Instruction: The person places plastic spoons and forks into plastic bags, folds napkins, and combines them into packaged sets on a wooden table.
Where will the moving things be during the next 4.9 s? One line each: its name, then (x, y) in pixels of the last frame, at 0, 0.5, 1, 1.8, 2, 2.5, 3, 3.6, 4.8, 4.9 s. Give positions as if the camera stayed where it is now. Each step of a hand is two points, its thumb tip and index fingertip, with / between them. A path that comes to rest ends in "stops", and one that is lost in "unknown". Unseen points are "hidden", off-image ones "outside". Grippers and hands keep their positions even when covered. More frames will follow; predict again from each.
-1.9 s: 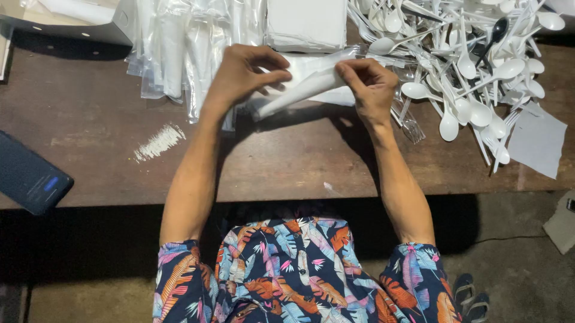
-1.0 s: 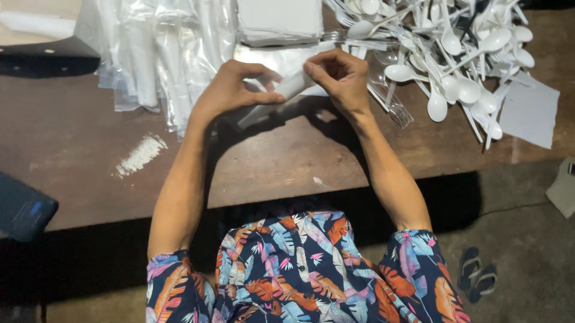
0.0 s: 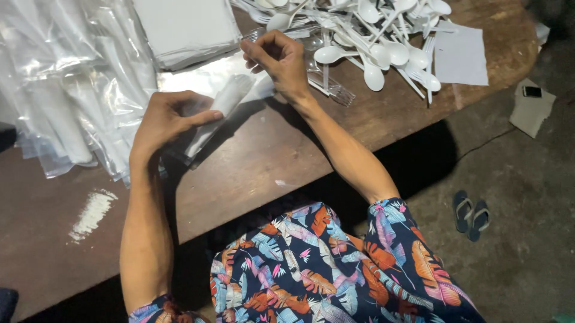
clear plastic bag with napkin-wrapped cutlery: (222, 108) (212, 100) (210, 104) (215, 110) (219, 111) (219, 119) (226, 124) (240, 115) (229, 50) (229, 54)
paper-wrapped toothpick: hidden hidden hidden (300, 56) (296, 55) (253, 58) (228, 94) (228, 107) (211, 74) (214, 77)
left hand: (221, 115)/(213, 113) (213, 106)/(207, 100) (212, 105)/(205, 104) (218, 112)/(212, 107) (218, 113)/(214, 102) (221, 120)/(220, 111) (230, 128)/(229, 122) (238, 124)/(240, 113) (227, 98)/(220, 82) (225, 97)/(220, 87)
right hand: (244, 45)/(252, 52) (241, 58)/(235, 61) (282, 63)/(284, 58) (305, 59)/(303, 55) (300, 45)/(306, 13) (272, 44)/(275, 35) (245, 78)/(246, 65) (257, 67)/(243, 52) (231, 38)/(233, 17) (232, 42)/(233, 20)

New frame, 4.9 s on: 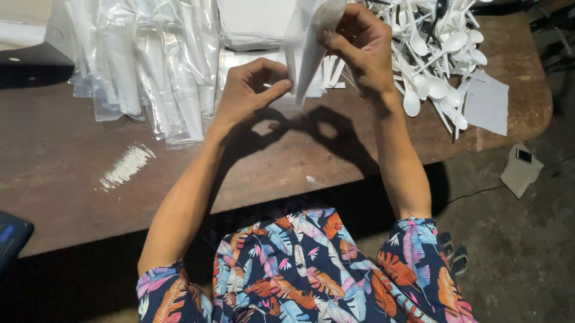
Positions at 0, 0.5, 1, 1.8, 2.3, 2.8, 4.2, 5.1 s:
clear plastic bag with napkin-wrapped cutlery: (311, 47) (305, 54) (309, 50) (301, 60) (307, 52) (313, 51) (291, 48) (200, 12)
paper-wrapped toothpick: (290, 64) (285, 70) (293, 65) (295, 72) (296, 75) hidden hidden hidden
left hand: (291, 84)/(288, 75) (290, 97)/(293, 72) (275, 95)/(280, 83) (298, 91)/(272, 56) (296, 102)/(294, 93) (299, 106)/(282, 79) (268, 91)/(262, 81) (187, 32)/(178, 24)
right hand: (319, 37)/(326, 18) (315, 44)/(320, 24) (332, 39)/(337, 19) (312, 60)/(314, 35) (319, 40)/(326, 19) (336, 36)/(343, 17) (336, 21)/outside outside

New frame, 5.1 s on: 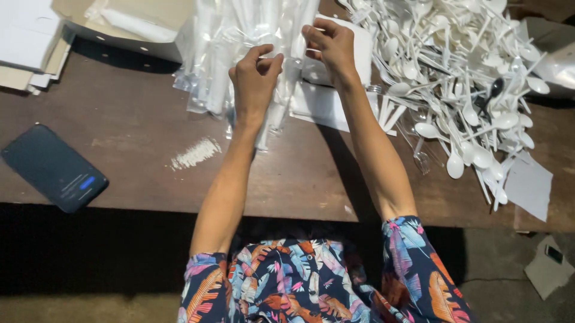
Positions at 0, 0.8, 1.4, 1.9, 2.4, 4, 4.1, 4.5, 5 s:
white paper napkin: (347, 50) (347, 50) (347, 50) (349, 44) (344, 154) (336, 163) stops
left hand: (281, 57)/(275, 50) (287, 62)/(287, 53) (302, 73)/(304, 63) (298, 69)/(307, 52) (337, 89)/(343, 79) (352, 156)/(357, 118) (375, 136)/(384, 103) (427, 73)/(437, 69) (437, 57)/(447, 53)
right hand: (303, 27)/(305, 28) (328, 48)/(328, 34) (349, 74)/(349, 71) (357, 68)/(359, 67) (351, 186)/(345, 178) unknown

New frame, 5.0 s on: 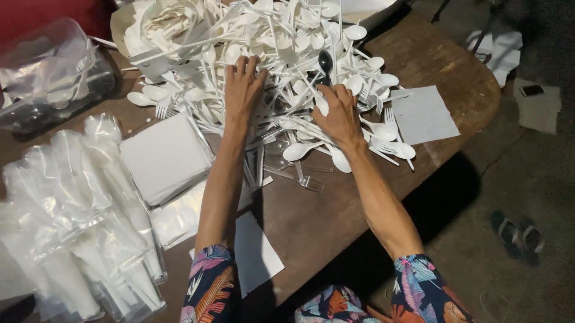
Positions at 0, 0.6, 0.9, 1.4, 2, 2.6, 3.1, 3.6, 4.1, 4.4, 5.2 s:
white plastic spoon: (321, 103) (335, 101) (334, 100) (278, 116) (205, 222) (197, 238) (201, 230) (192, 244) (184, 233) (188, 237) (213, 253)
white plastic fork: hidden hidden hidden (228, 185) (208, 224) (201, 240) (205, 231) (196, 245) (183, 233) (187, 238) (213, 255)
left hand: (259, 81)/(262, 72) (259, 90)/(264, 76) (228, 74)/(236, 56) (209, 180)/(214, 165) (172, 225)/(158, 219) (174, 227)/(156, 231) (178, 227)/(170, 232) (165, 231)/(156, 236) (157, 226)/(154, 222) (173, 233)/(167, 230) (196, 246)/(193, 243)
right hand: (316, 108)/(318, 85) (330, 95)/(325, 81) (329, 92)/(325, 80) (278, 114)/(281, 99) (198, 204)/(191, 193) (188, 220)/(183, 210) (191, 214)/(187, 205) (184, 234)/(179, 213) (191, 235)/(191, 223) (200, 237)/(196, 228) (232, 270)/(236, 249)

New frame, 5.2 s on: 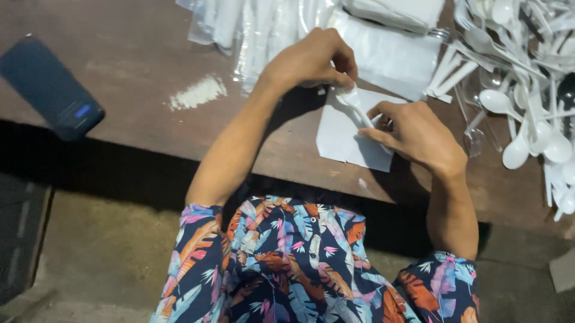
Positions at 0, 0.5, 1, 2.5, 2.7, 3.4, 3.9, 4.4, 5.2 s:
white paper napkin: (358, 128) (358, 128) (358, 128) (344, 131) (345, 129) (350, 130) (356, 113) (356, 77) (353, 83)
white plastic spoon: (356, 107) (354, 112) (359, 115) (345, 111) (349, 107) (363, 93) (374, 82) (371, 40) (368, 45)
white plastic fork: (354, 109) (353, 114) (358, 119) (342, 112) (347, 108) (364, 94) (378, 84) (382, 42) (380, 47)
left hand: (348, 86)/(349, 81) (350, 91)/(347, 89) (344, 91)/(343, 85) (364, 96)/(354, 67) (353, 118)/(359, 96) (348, 113)/(358, 99) (374, 109)/(412, 39) (387, 67)/(378, 60) (382, 76)/(372, 70)
right hand: (359, 136)/(371, 124) (360, 142)/(373, 126) (391, 119)/(398, 112) (346, 147)/(345, 138) (345, 148)/(345, 138) (361, 129)/(370, 127) (368, 116)/(368, 110) (365, 88)/(370, 85) (372, 92)/(370, 89)

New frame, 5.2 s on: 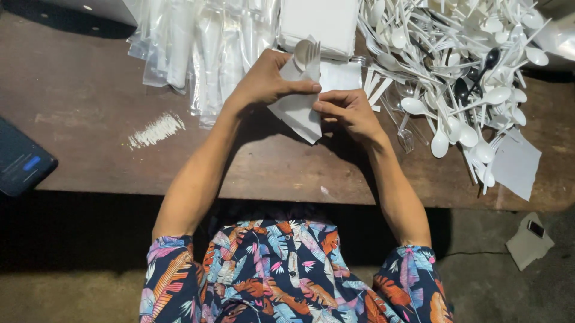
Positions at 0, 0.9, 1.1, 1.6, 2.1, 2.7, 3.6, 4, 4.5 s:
white paper napkin: (299, 100) (305, 86) (303, 87) (310, 78) (331, 65) (305, 106) (314, 62) (311, 47) (316, 70)
white plastic spoon: (305, 66) (311, 60) (309, 61) (324, 45) (354, 29) (304, 74) (293, 44) (283, 31) (295, 42)
white plastic fork: (314, 67) (313, 62) (311, 63) (326, 48) (355, 32) (303, 77) (291, 46) (281, 33) (293, 44)
left hand: (320, 88)/(311, 85) (318, 48)/(303, 35) (318, 50)/(293, 26) (312, 81)/(311, 60) (282, 27)/(280, 24) (308, 104)/(322, 85) (316, 57)/(310, 59) (307, 40)/(301, 46) (314, 57)/(308, 64)
right hand: (316, 105)/(314, 103) (316, 96)/(314, 92) (315, 97)/(314, 95) (326, 88)/(325, 84) (347, 77)/(346, 74) (322, 114)/(320, 105) (344, 81)/(335, 86) (331, 85)/(328, 83) (330, 94)/(325, 84)

